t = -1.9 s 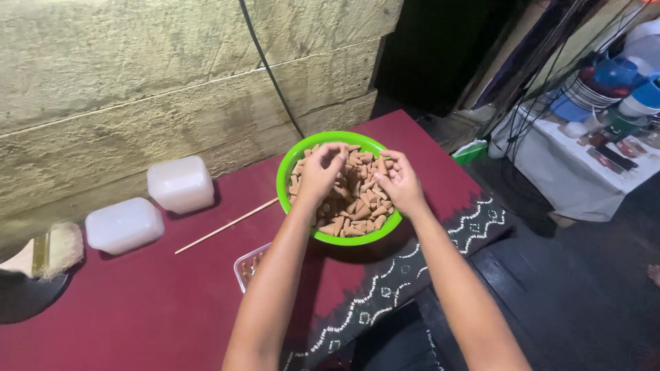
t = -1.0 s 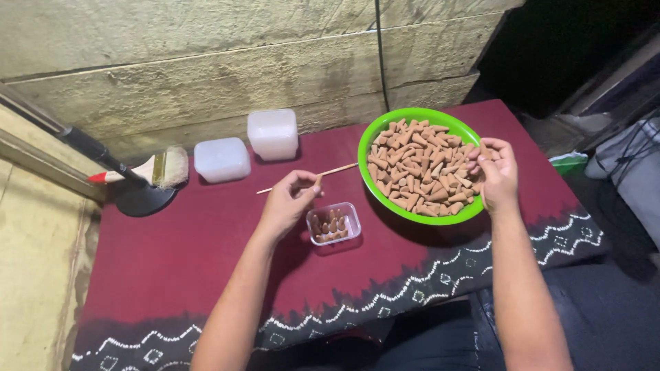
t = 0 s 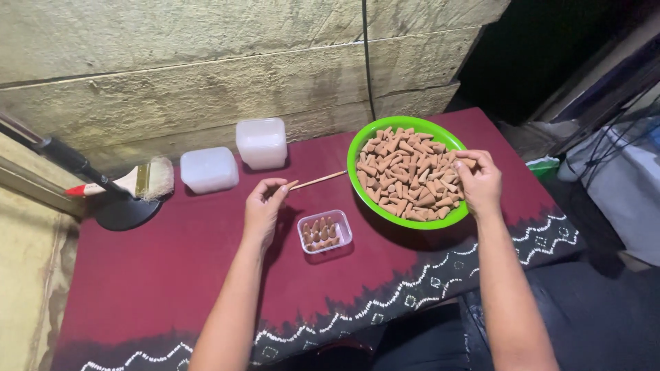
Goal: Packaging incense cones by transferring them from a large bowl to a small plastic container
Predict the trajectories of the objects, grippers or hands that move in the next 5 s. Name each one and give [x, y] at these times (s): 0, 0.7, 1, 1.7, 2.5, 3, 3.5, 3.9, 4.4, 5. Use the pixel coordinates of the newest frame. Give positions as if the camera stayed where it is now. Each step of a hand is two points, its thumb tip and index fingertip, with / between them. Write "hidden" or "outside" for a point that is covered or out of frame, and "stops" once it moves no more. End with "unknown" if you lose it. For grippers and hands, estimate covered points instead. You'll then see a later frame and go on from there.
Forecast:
brown incense cone: [292, 184] [284, 194] [286, 193] [293, 195] stops
brown incense cone: [466, 163] [452, 158] [400, 136] [339, 226] hidden hidden hidden hidden hidden [339, 218]
right hand: [455, 163]/[458, 152] [454, 156]/[447, 147] [395, 132]/[393, 128] [343, 222]/[339, 217] [339, 225]/[342, 221] [339, 227]/[343, 221] [340, 224]/[343, 218] [339, 223]/[342, 218] [342, 227]/[345, 218] [360, 222]/[361, 216]

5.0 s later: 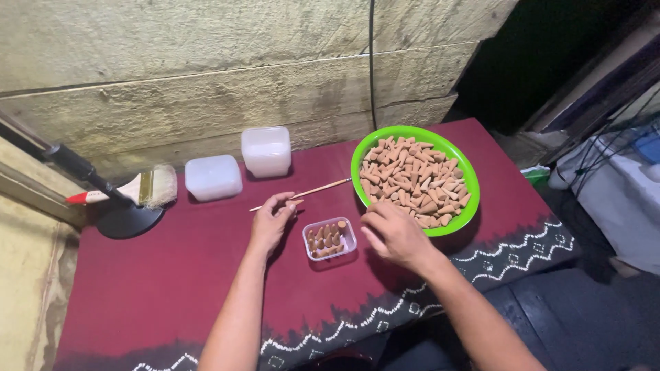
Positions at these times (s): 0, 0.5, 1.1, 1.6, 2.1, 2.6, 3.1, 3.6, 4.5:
brown incense cone: [296, 203] [277, 182] [373, 173] [418, 178] [424, 180] [426, 180] [425, 183] stops
left hand: [294, 207]/[293, 194] [279, 189]/[275, 184] [374, 182]/[373, 168] [417, 186]/[421, 174] [423, 185]/[427, 174] [426, 187]/[429, 175] [427, 196]/[425, 183] [424, 191]/[425, 183] [420, 183]/[423, 179]
right hand: [364, 228]/[364, 222] [415, 192]/[414, 181] [431, 188]/[425, 164] [428, 193]/[431, 167] [426, 194]/[433, 169] [425, 197]/[433, 173] stops

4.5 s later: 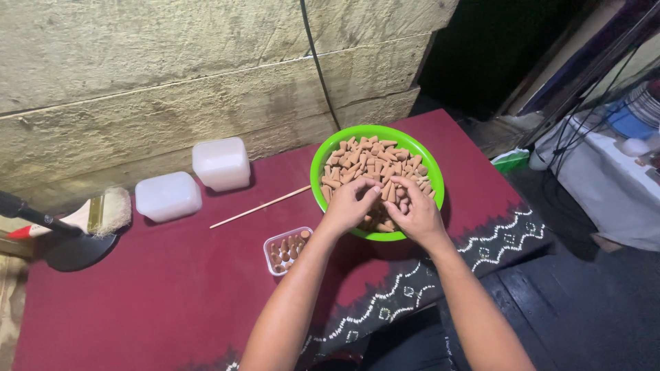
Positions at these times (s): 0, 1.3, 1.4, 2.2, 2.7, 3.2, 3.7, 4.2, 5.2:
left hand: [377, 189]/[381, 184] [384, 196]/[384, 194] [380, 191]/[382, 189] [388, 204]/[384, 196] [384, 192]/[384, 187] [387, 201]/[381, 199] [381, 196]/[387, 195] [383, 199]/[382, 198] [382, 196]/[386, 194]

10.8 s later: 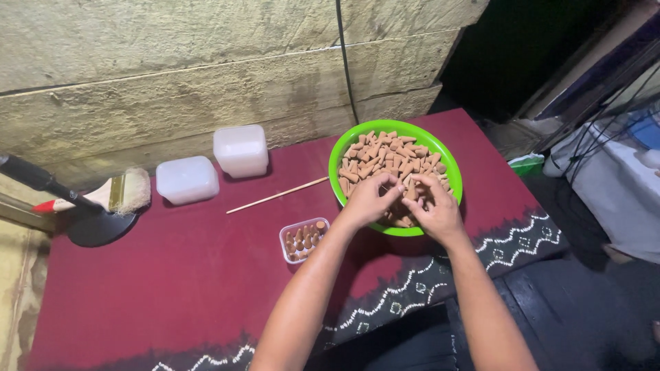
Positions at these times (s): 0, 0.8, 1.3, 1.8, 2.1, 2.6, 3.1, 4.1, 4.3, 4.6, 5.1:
brown incense cone: [404, 180] [293, 188] [268, 211] stops
brown incense cone: [411, 190] [427, 185] [423, 188] [419, 183] [409, 180] [324, 236] [321, 231] stops
left hand: [400, 188]/[401, 187] [287, 183]/[289, 176] [263, 205]/[264, 201] [265, 208]/[266, 203] stops
right hand: [407, 200]/[413, 176] [429, 188]/[426, 171] [429, 186]/[427, 175] [420, 182]/[417, 174] [412, 188]/[415, 173] [326, 242]/[319, 230] [322, 236]/[317, 225] [327, 237]/[326, 227] stops

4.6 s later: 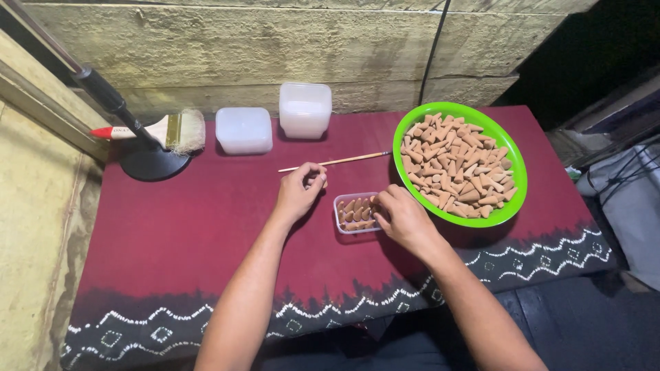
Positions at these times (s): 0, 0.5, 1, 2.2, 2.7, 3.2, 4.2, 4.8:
brown incense cone: [325, 182] [324, 183] [321, 183] [436, 153] [438, 152] [447, 154] [466, 159] [467, 165]
left hand: [324, 177]/[325, 173] [323, 178]/[324, 172] [319, 178]/[321, 172] [435, 154]/[436, 151] [433, 154]/[435, 151] [418, 148]/[421, 142] [463, 166]/[466, 152] [463, 171]/[465, 162]
right hand: [377, 217]/[379, 206] [379, 214]/[381, 207] [434, 191]/[436, 191] [486, 145]/[487, 132] [447, 129]/[443, 123] [418, 144]/[416, 139] [460, 181]/[470, 149] [460, 183]/[472, 153]

